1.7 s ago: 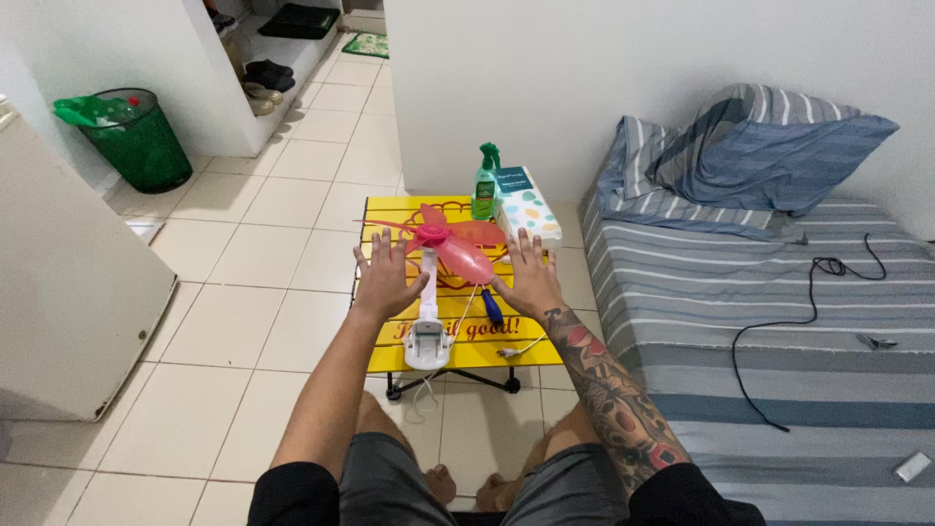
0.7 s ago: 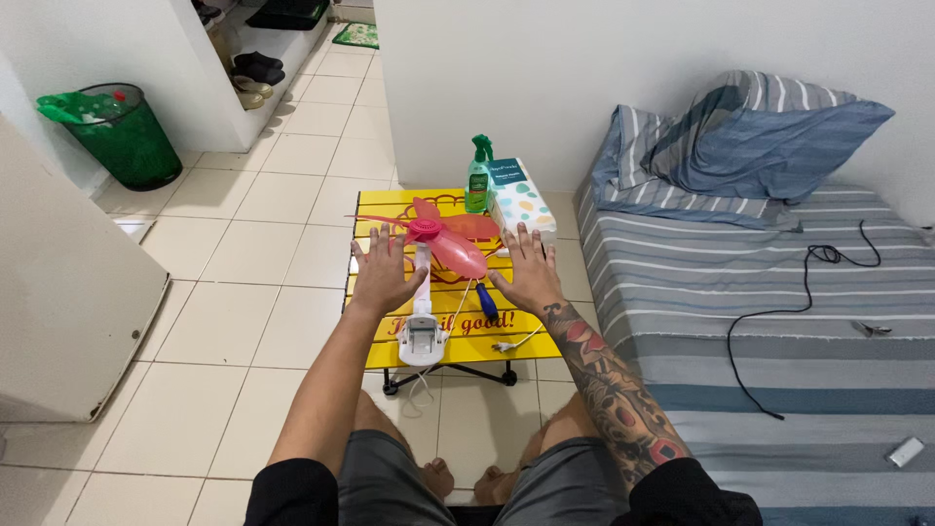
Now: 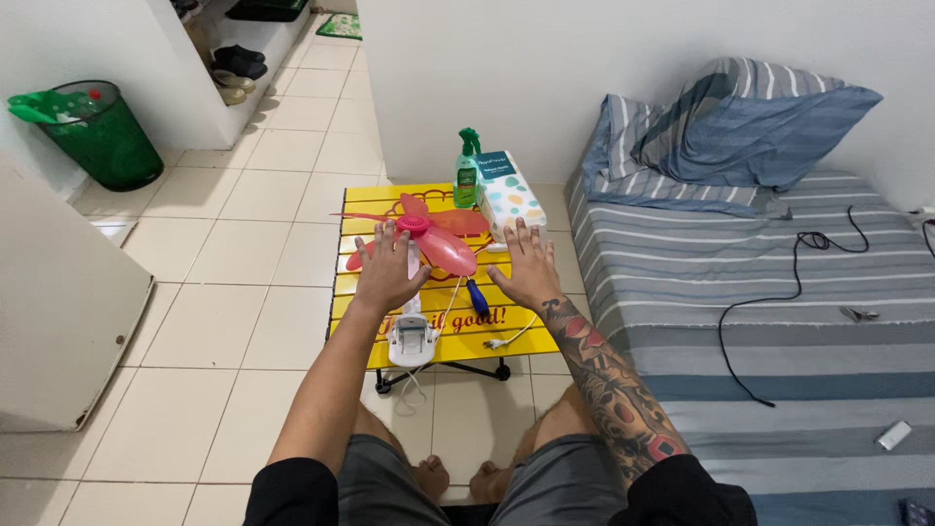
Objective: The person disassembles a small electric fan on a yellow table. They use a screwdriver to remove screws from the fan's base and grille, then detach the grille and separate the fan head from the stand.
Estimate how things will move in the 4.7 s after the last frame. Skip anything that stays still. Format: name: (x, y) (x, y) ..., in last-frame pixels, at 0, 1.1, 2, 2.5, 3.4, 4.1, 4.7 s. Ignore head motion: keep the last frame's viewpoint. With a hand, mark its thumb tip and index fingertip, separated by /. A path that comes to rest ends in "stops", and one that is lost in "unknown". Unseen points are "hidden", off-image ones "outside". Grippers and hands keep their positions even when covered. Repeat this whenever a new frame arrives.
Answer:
left hand: (428, 269)/(403, 231) (416, 275)/(410, 275) (504, 229)/(504, 222) (512, 230)/(512, 224) (514, 222)/(515, 222) (519, 228)/(518, 219) (518, 217)/(518, 218)
right hand: (491, 271)/(508, 227) (483, 295)/(500, 258) (527, 252)/(541, 232) (530, 238)/(530, 230) (527, 224)/(518, 230) stops

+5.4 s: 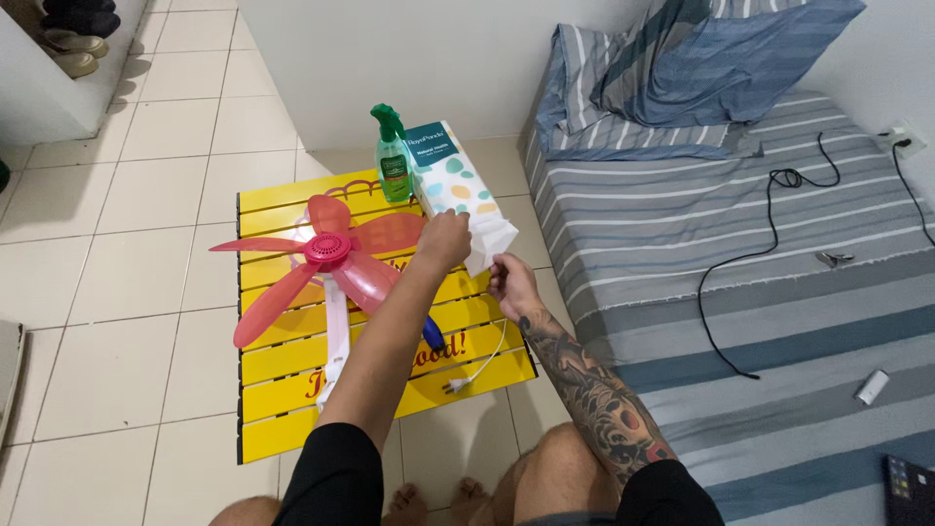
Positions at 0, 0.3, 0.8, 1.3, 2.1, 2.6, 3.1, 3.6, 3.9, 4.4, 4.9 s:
small fan with pink blades: (327, 254) (327, 254) (327, 254) (327, 254) (327, 254) (327, 254) (332, 261) (323, 258) (273, 232) (192, 246) (188, 229)
white fan clip base: (326, 386) (326, 386) (326, 386) (326, 386) (326, 386) (326, 386) (353, 414) (349, 391) (346, 354) (289, 295) (284, 275)
blue-handled screwdriver: (432, 333) (432, 333) (432, 333) (432, 333) (416, 344) (426, 358) (426, 351) (418, 353) (395, 380) (353, 447) (363, 459)
white tissue sheet: (488, 245) (501, 269) (487, 330) (454, 353) outside stops
left hand: (464, 235)/(461, 227) (481, 268)/(485, 259) (460, 327)/(469, 318) (452, 332)/(454, 313) (351, 322)/(347, 305) (346, 340)/(346, 330) (362, 344)/(355, 357) (350, 331)/(357, 339) (325, 295)/(337, 301) (235, 248)/(268, 248) (230, 235)/(259, 234)
right hand: (499, 256)/(498, 264) (501, 282)/(498, 288) (505, 302)/(510, 316) (489, 303)/(511, 307) (421, 341)/(430, 319) (431, 327)/(441, 331) (441, 318)/(441, 320) (439, 324)/(441, 318) (425, 348)/(432, 323) (427, 355)/(428, 321) (434, 365)/(435, 332)

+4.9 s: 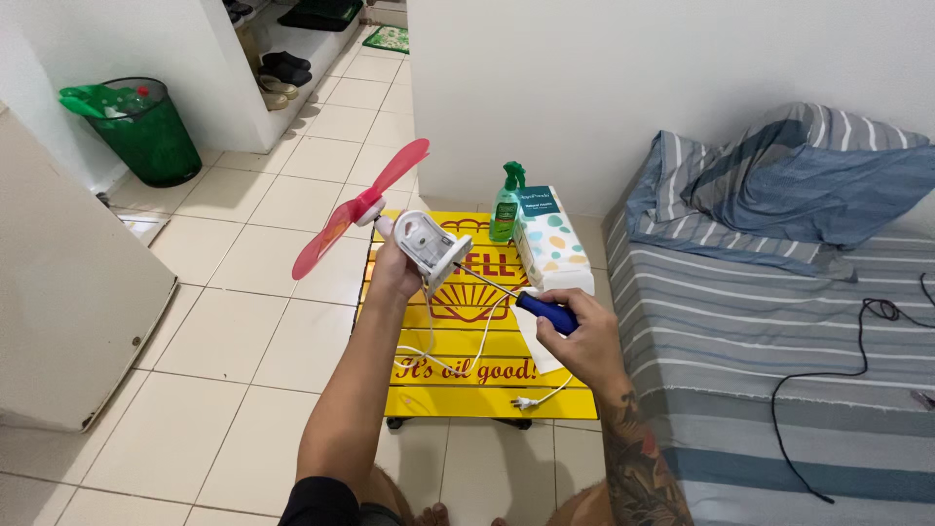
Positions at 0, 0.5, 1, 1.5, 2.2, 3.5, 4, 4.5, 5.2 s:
small fan with pink blades: (367, 209) (374, 209) (374, 197) (368, 192) (366, 192) (376, 176) (375, 184) (360, 178) (355, 181)
white fan clip base: (431, 248) (439, 258) (450, 266) (449, 265) (450, 269) (461, 282) stops
blue-handled screwdriver: (530, 304) (517, 311) (504, 311) (506, 316) (509, 318) (503, 341) (503, 335) (501, 338) (506, 329)
left hand: (400, 215)/(417, 220) (411, 225)/(424, 231) (420, 227)/(438, 239) (418, 225)/(435, 238) (422, 228)/(436, 236) (436, 231)/(445, 237) (437, 238)/(444, 244) (426, 230)/(435, 241) (427, 230)/(435, 238)
right hand: (541, 320)/(547, 297) (522, 326)/(528, 304) (506, 323)/(511, 307) (506, 327)/(513, 310) (509, 333)/(521, 318) (511, 330)/(485, 339) (499, 337)/(494, 329) (518, 327)/(494, 341) (499, 346)/(512, 330)

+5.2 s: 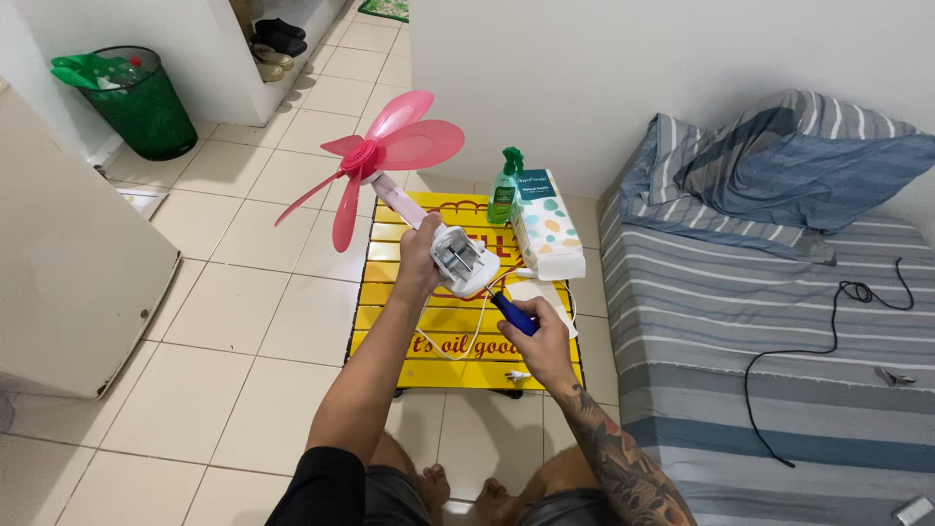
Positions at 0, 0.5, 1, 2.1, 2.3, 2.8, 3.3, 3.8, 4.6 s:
small fan with pink blades: (364, 164) (379, 165) (375, 167) (374, 173) stops
right hand: (501, 325)/(514, 310) (520, 314)/(500, 324) (503, 331)/(510, 318) (507, 331)/(494, 339) (505, 342)/(511, 327) (501, 343)/(506, 317) (507, 332)/(499, 326) (507, 329)/(497, 326) (499, 346)/(503, 323)

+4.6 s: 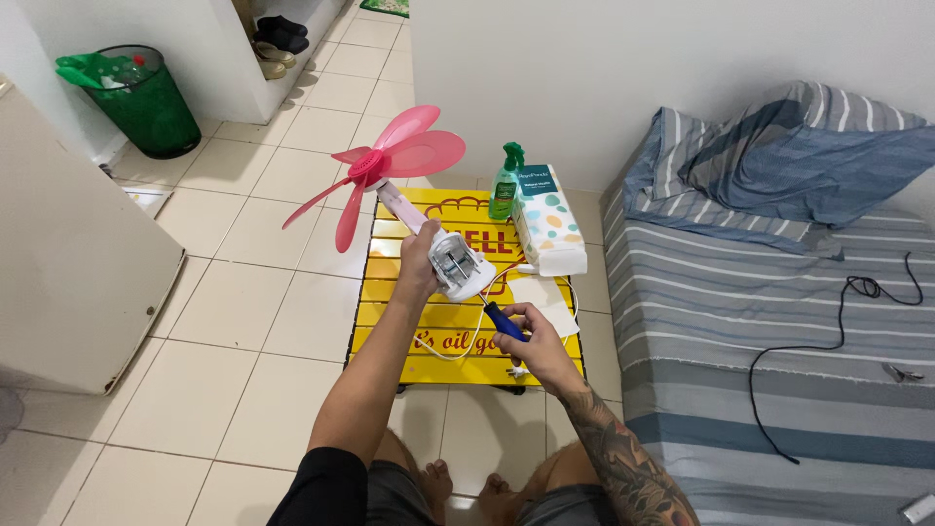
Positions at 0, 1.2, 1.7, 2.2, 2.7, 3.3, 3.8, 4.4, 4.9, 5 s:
small fan with pink blades: (371, 172) (370, 180) (376, 191) (376, 200) stops
left hand: (434, 221)/(442, 230) (435, 223)/(442, 232) (445, 234)/(445, 238) stops
right hand: (498, 340)/(502, 317) (502, 336)/(507, 315) (510, 330)/(503, 323) (515, 329)/(503, 329) (520, 325)/(503, 324) (517, 329)/(505, 326) (503, 335)/(504, 319) (513, 332)/(503, 328) (507, 334)/(506, 322) (512, 322)/(504, 331)

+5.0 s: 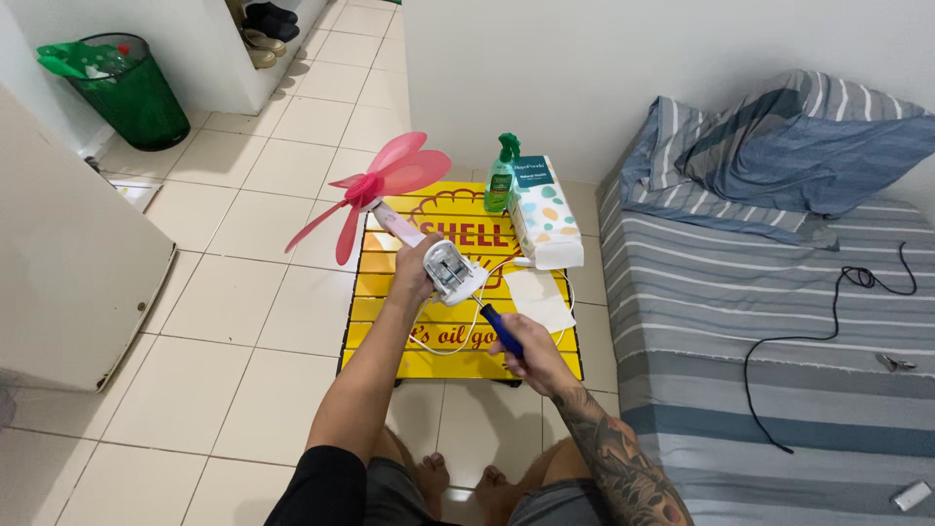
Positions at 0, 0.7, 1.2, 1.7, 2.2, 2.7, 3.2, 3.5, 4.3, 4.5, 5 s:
small fan with pink blades: (367, 193) (371, 192) (382, 187) (403, 193) (403, 199) (410, 213) (423, 218) (428, 220) (436, 234) stops
white fan clip base: (456, 273) (458, 277) (464, 287) (468, 297) (472, 302) (477, 295) (463, 290) (461, 283) (472, 281) (473, 280) (482, 294)
blue-handled screwdriver: (498, 326) (495, 328) (499, 334) (505, 333) (511, 335) (515, 333) (504, 324) (503, 319) (513, 318) (516, 319) (525, 335)
left hand: (438, 234)/(437, 235) (440, 233)/(434, 231) (442, 241)/(439, 243) (443, 256)/(443, 258) (435, 266)/(439, 268) (430, 281)/(430, 281) (432, 291)/(430, 284) (434, 291)/(425, 287) (426, 319)/(418, 321) (425, 342)/(420, 325) (460, 320)/(452, 245)
right hand: (509, 317)/(500, 326) (494, 333)/(489, 334) (501, 335)/(493, 332) (507, 335)/(498, 331) (512, 337)/(503, 331) (517, 332)/(509, 326) (507, 326)/(497, 319) (505, 319)/(495, 311) (516, 319)/(506, 311) (517, 317)/(505, 308) (527, 324)/(511, 318)

